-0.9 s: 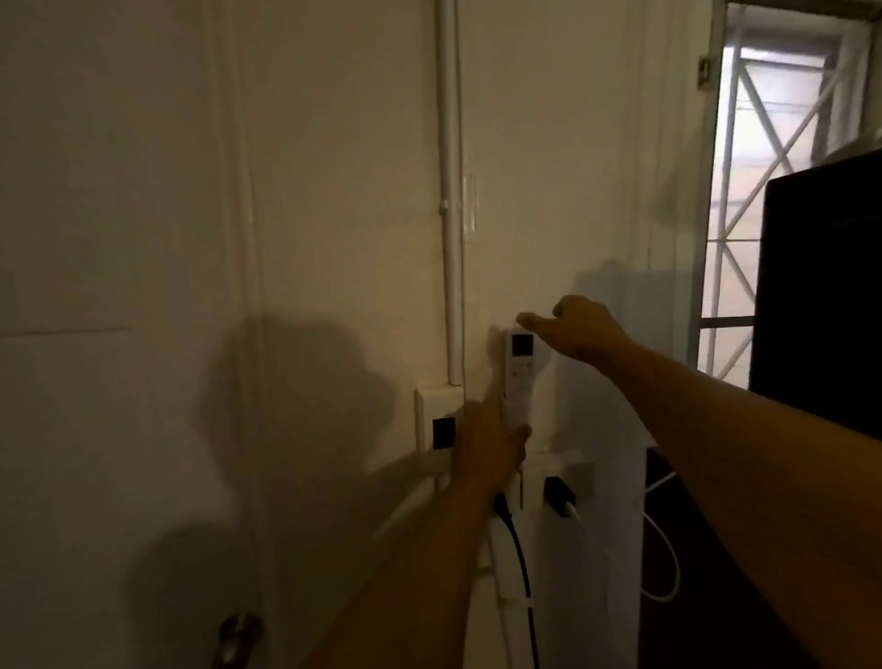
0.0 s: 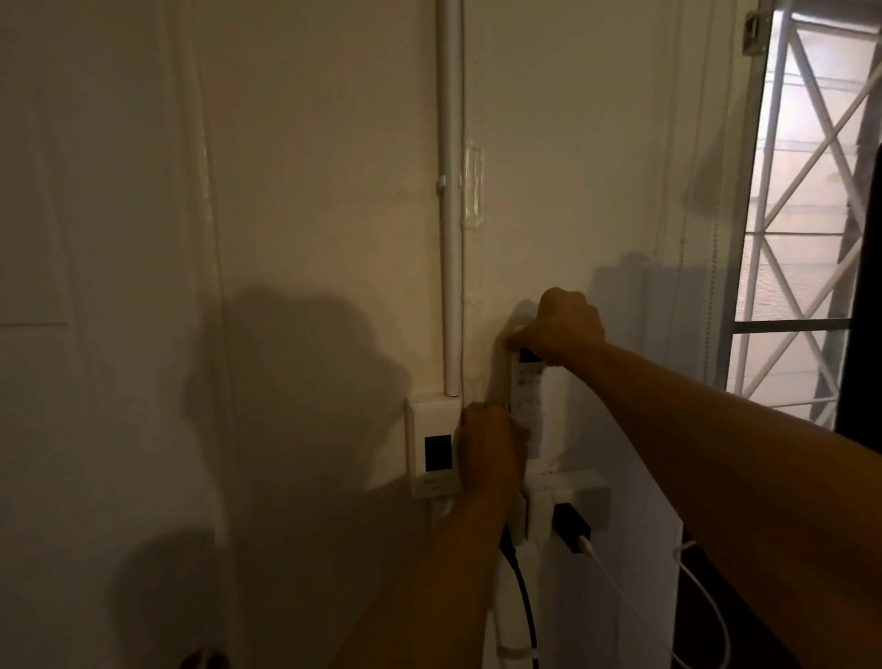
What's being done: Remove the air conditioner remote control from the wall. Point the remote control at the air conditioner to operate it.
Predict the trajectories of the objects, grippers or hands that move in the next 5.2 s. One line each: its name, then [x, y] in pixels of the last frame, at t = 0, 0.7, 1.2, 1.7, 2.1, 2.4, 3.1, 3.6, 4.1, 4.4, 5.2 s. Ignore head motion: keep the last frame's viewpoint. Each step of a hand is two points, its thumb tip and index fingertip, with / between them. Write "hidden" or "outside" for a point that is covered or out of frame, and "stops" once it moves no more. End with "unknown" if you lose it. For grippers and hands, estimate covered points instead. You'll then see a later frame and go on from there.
white air conditioner remote control: [528, 392] [560, 294] [535, 221] [590, 123] outside outside outside outside outside outside outside
left hand: [518, 426]/[512, 431] [562, 313]/[553, 322] [544, 252]/[530, 250] [605, 147]/[581, 158] outside outside outside outside outside outside outside
right hand: [503, 346]/[539, 336] [533, 220]/[584, 212] [567, 254]/[554, 242] [613, 167]/[604, 152] outside outside outside outside outside outside outside

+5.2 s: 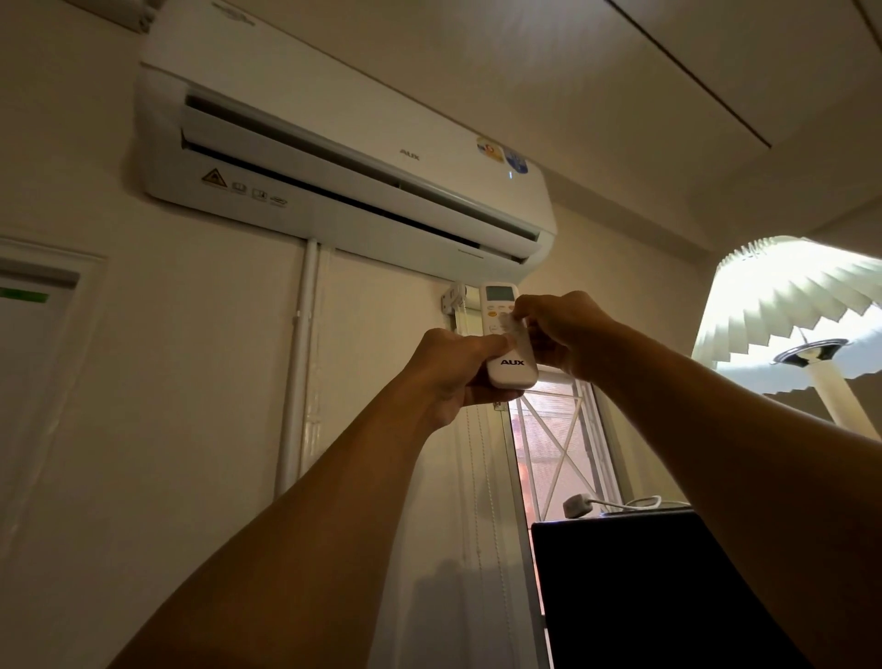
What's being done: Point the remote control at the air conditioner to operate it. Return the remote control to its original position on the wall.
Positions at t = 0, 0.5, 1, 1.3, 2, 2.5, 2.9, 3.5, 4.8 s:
white air conditioner remote control: [507, 334] [496, 341] [480, 363] [466, 391] [396, 557] outside outside outside outside
left hand: [514, 337]/[504, 342] [503, 345]/[492, 347] [487, 370]/[475, 373] [472, 410]/[457, 419] [391, 598]/[386, 594] outside outside outside outside
right hand: [509, 312]/[514, 320] [501, 317]/[505, 325] [483, 329]/[487, 347] [443, 354]/[470, 364] [374, 534]/[410, 507] [334, 661]/[374, 634] outside/[372, 654] outside outside

